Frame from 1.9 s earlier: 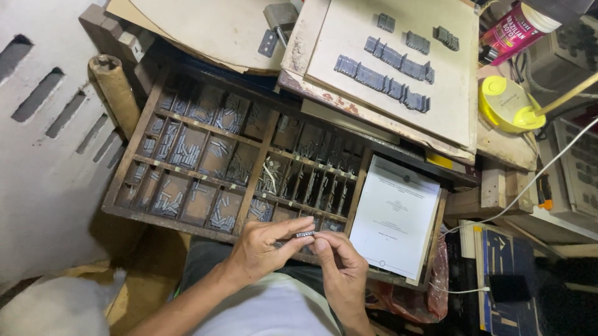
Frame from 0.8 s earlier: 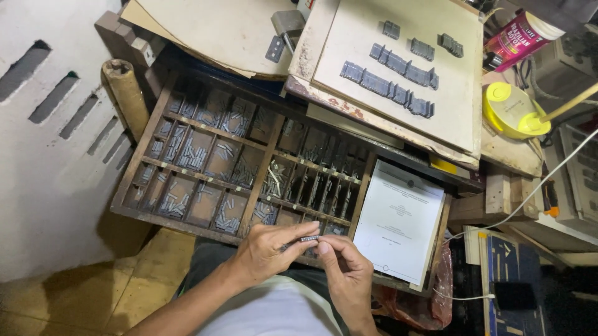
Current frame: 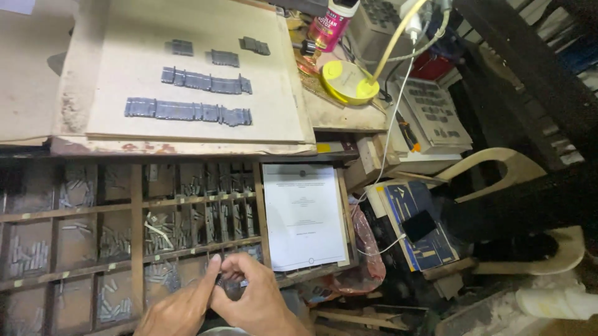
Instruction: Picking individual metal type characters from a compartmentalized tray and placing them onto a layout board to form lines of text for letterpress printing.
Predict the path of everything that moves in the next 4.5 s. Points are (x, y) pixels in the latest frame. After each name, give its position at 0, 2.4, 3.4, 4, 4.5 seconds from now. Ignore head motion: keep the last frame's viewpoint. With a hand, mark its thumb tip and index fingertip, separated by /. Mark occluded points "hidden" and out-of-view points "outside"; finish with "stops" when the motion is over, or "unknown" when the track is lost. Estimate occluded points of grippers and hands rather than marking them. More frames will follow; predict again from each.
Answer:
short line of metal type: (222, 277) (262, 117) (241, 121) (222, 118) (245, 122)
long row of metal type: (188, 111) (188, 111) (179, 120) (169, 118) (184, 120)
left hand: (217, 307)/(218, 262) (141, 271)/(127, 247) (116, 122)/(128, 112) (112, 120)/(132, 108) (97, 119)/(122, 103)
right hand: (213, 283)/(220, 272) (256, 133)/(250, 112) (236, 125)/(219, 99) (210, 127)/(197, 109) (256, 133)/(242, 94)

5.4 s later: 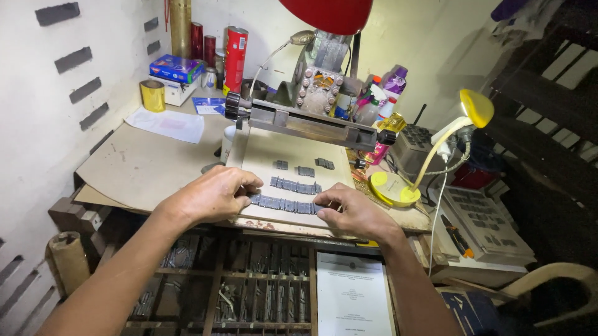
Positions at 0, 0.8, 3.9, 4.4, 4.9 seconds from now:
beige layout board: (293, 177) (293, 177) (293, 177) (289, 182) (277, 180)
long row of metal type: (284, 205) (287, 205) (270, 207) stops
left hand: (247, 198)/(258, 194) (245, 199)/(258, 193) (209, 241)/(199, 218) (231, 224)/(221, 208) (211, 228)/(200, 207)
right hand: (320, 212)/(313, 201) (327, 215)/(313, 190) (367, 276)/(346, 296) (344, 189)/(339, 197) (347, 188)/(344, 183)

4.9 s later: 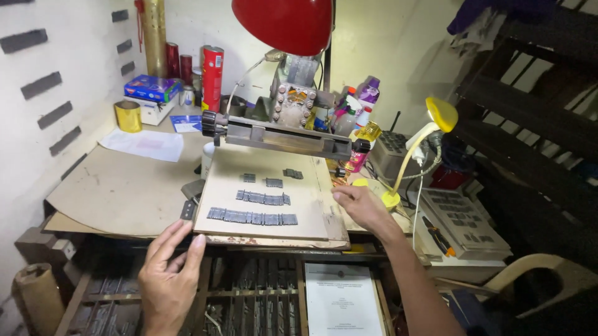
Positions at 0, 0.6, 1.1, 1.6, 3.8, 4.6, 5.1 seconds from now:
handful of metal spacers: hidden hidden hidden hidden (348, 209) (333, 210) (333, 210)
left hand: (202, 242)/(190, 222) (263, 298)/(262, 283) (298, 321)/(300, 305) (289, 328)/(293, 318) (144, 257)/(145, 264) unknown
right hand: (333, 195)/(330, 190) (334, 244)/(329, 254) (307, 319)/(307, 328) (321, 312)/(313, 330) (352, 199)/(349, 188) (337, 212)/(335, 203) (305, 217)/(307, 222)

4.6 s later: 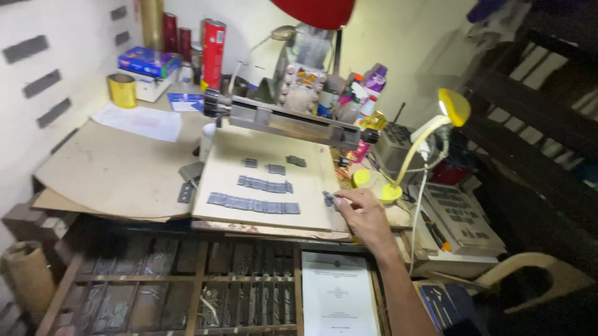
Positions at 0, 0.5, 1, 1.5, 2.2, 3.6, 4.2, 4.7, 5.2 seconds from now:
right hand: (336, 202)/(333, 192) (304, 206)/(305, 211) (306, 193)/(301, 208) (274, 319)/(269, 312) (257, 311)/(256, 315) (267, 307)/(265, 310) outside/(220, 335) (117, 271)/(113, 258) (101, 266)/(103, 263)

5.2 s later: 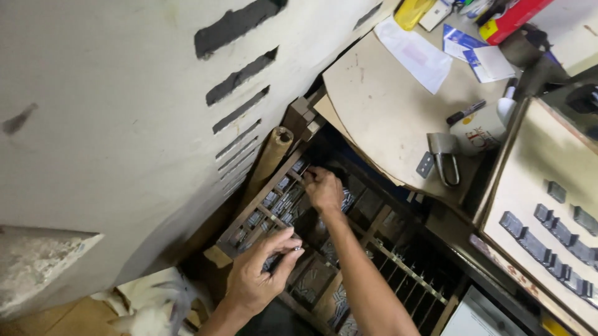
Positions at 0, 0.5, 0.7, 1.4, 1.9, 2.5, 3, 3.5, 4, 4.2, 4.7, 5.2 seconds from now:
small stack of metal type: (296, 245) (298, 243) (299, 244) (298, 243) (317, 262) (407, 310) outside outside outside outside outside outside
left hand: (296, 255)/(292, 228) (298, 251)/(293, 228) (300, 252)/(295, 228) (299, 249)/(294, 230) (316, 263)/(318, 258) (407, 318)/(408, 301) outside outside outside outside outside outside
right hand: (307, 176)/(306, 171) (314, 182)/(312, 184) (312, 180)/(310, 183) (309, 178)/(308, 175) (322, 200)/(317, 192) outside outside outside (397, 310)/(398, 297) (402, 315)/(399, 305) outside outside

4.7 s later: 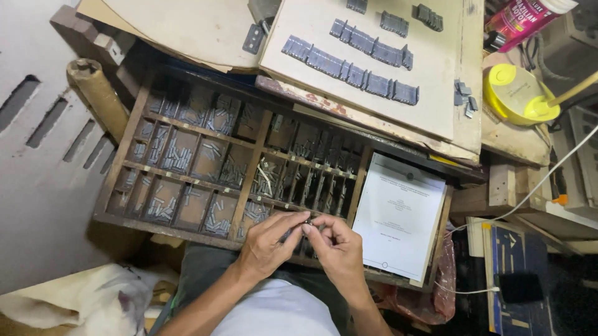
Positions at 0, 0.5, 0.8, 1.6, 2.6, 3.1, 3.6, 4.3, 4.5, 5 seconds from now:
small stack of metal type: (307, 221) (312, 223) (296, 211) (238, 173) (291, 210) (302, 218) (302, 222) (318, 237) (323, 243) hidden
single metal type piece: hidden hidden hidden hidden (324, 217) (306, 220) hidden hidden hidden hidden
left hand: (302, 227)/(307, 213) (304, 229)/(309, 215) (291, 217)/(298, 206) (242, 179)/(237, 166) (290, 217)/(293, 203) (296, 226)/(300, 209) (301, 232)/(301, 203) (315, 243)/(322, 231) (323, 253)/(325, 228) (292, 283)/(327, 253)
right hand: (307, 228)/(309, 227) (314, 229)/(312, 230) (328, 208)/(326, 209) (316, 193)/(316, 187) (329, 224)/(330, 211) (305, 225)/(307, 219) (339, 233)/(332, 228) (353, 249)/(371, 219) (349, 252)/(364, 221) (305, 231)/(301, 207)

